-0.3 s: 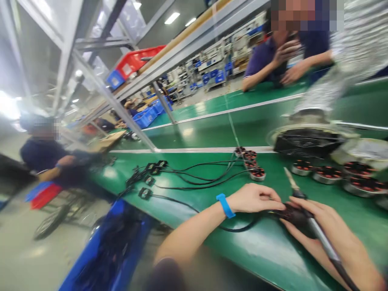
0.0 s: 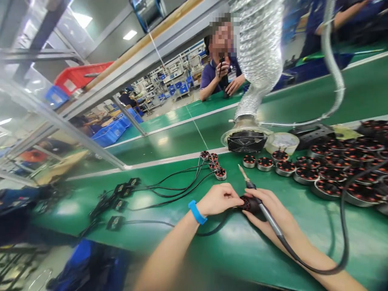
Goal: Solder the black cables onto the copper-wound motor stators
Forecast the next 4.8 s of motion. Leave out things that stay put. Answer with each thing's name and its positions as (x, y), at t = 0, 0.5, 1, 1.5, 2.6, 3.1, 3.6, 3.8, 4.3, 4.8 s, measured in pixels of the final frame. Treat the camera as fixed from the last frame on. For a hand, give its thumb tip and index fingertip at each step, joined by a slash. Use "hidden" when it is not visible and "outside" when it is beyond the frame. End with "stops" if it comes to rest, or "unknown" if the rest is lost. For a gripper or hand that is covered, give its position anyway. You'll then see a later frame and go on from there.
soldering iron: (264, 210) (268, 211) (268, 210) (264, 210) (263, 214) (264, 214) (265, 213) (268, 214) (268, 210) (245, 194)
copper-wound stator with black cable: (250, 205) (251, 206) (250, 205) (245, 206) (244, 206) (245, 207) (245, 207) (247, 206) (247, 204) (232, 190)
left hand: (249, 205)/(239, 206) (247, 204)/(242, 203) (250, 212)/(236, 206) (236, 207)/(237, 206) (244, 206)/(238, 211) (246, 211)/(238, 214) (245, 213)/(234, 213) (244, 207)/(241, 215) (245, 203)/(239, 213) (231, 190)/(226, 193)
right hand: (247, 207)/(246, 191) (252, 210)/(247, 192) (252, 210)/(247, 191) (251, 211)/(243, 193) (251, 213)/(239, 194) (251, 213)/(240, 195) (251, 213)/(241, 195) (250, 212)/(244, 193) (248, 208)/(246, 190) (229, 196)/(229, 179)

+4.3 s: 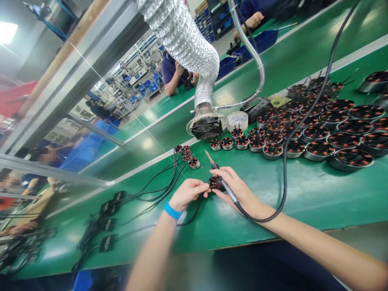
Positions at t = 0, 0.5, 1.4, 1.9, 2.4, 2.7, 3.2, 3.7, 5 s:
soldering iron: (225, 184) (209, 176) (266, 107) (297, 69) (277, 82) (260, 93) hidden hidden hidden
copper-wound stator with black cable: (216, 184) (203, 175) (195, 169) (188, 166) (182, 166) (179, 172) (181, 173) (180, 170) (184, 167)
bunch of wired motor stators: (187, 155) (187, 155) (187, 155) (187, 155) (187, 155) (187, 155) (183, 154) (182, 154) (181, 161)
left hand: (211, 184)/(211, 193) (200, 176)/(199, 179) (203, 174)/(195, 158) (194, 173)/(189, 164) (189, 171)/(176, 150) (178, 187)/(164, 169) (178, 180)/(171, 159) (178, 176)/(173, 151) (177, 173)/(178, 149)
right hand: (216, 187)/(210, 173) (202, 181)/(197, 167) unknown

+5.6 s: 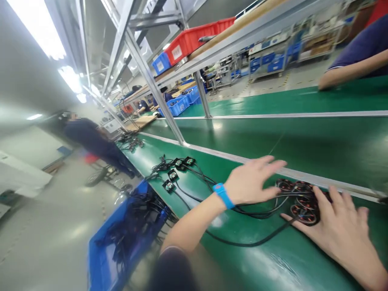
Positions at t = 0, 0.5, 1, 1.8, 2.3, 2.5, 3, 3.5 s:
copper-wound stator with black cable: (305, 210) (304, 211) (303, 212) (307, 216) (306, 202) (306, 189) hidden hidden
bunch of wired motor stators: (298, 195) (298, 193) (298, 191) (309, 196) (314, 189) (312, 176) (325, 141) (307, 142)
bunch of black cabled controller modules: (176, 171) (176, 166) (205, 148) (229, 133) stops
left hand: (277, 189)/(283, 163) (167, 162)/(160, 164) (206, 142)/(200, 142) (295, 198)/(308, 177) (302, 197)/(324, 181) (302, 184)/(321, 167) (313, 140)/(329, 131) (252, 140)/(254, 133)

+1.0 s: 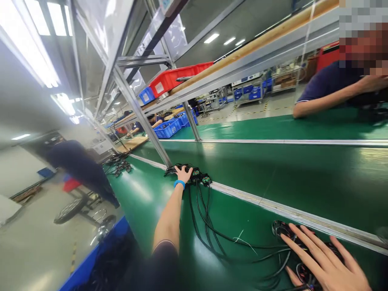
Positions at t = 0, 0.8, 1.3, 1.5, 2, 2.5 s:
copper-wound stator with black cable: (309, 276) (316, 284) (309, 255) (305, 236) hidden hidden
bunch of wired motor stators: (297, 242) (306, 251) (310, 236) (303, 218) (309, 173) (292, 173)
bunch of black cabled controller modules: (193, 175) (211, 168) stops
left hand: (194, 169)/(188, 168) (296, 255)/(304, 222) (304, 248)/(322, 225) (299, 227)/(314, 206) (299, 171)/(311, 162) (238, 173)/(239, 164)
right hand: (290, 264)/(283, 235) (298, 274)/(335, 244) (307, 258)/(319, 224) (303, 233)/(313, 205) (290, 174)/(316, 161) (283, 182)/(321, 175)

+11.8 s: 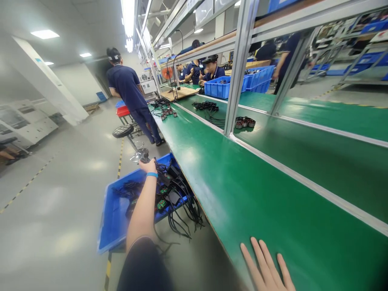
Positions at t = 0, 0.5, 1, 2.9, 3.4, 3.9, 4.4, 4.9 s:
bundle of black cables with modules: hidden (167, 186) (166, 188) (252, 205) (247, 206) (267, 220) (281, 229) (277, 226)

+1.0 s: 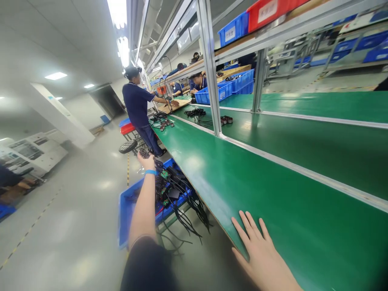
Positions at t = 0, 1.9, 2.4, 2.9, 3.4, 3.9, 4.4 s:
bundle of black cables with modules: (170, 188) (243, 190) (240, 192) (250, 195) (258, 198) (257, 198) (267, 200)
left hand: (153, 155)/(139, 150) (215, 144)/(208, 143) (219, 151)/(215, 149) (234, 180)/(232, 170) (247, 196)/(245, 181) (249, 185)/(265, 182) (280, 206)/(279, 190)

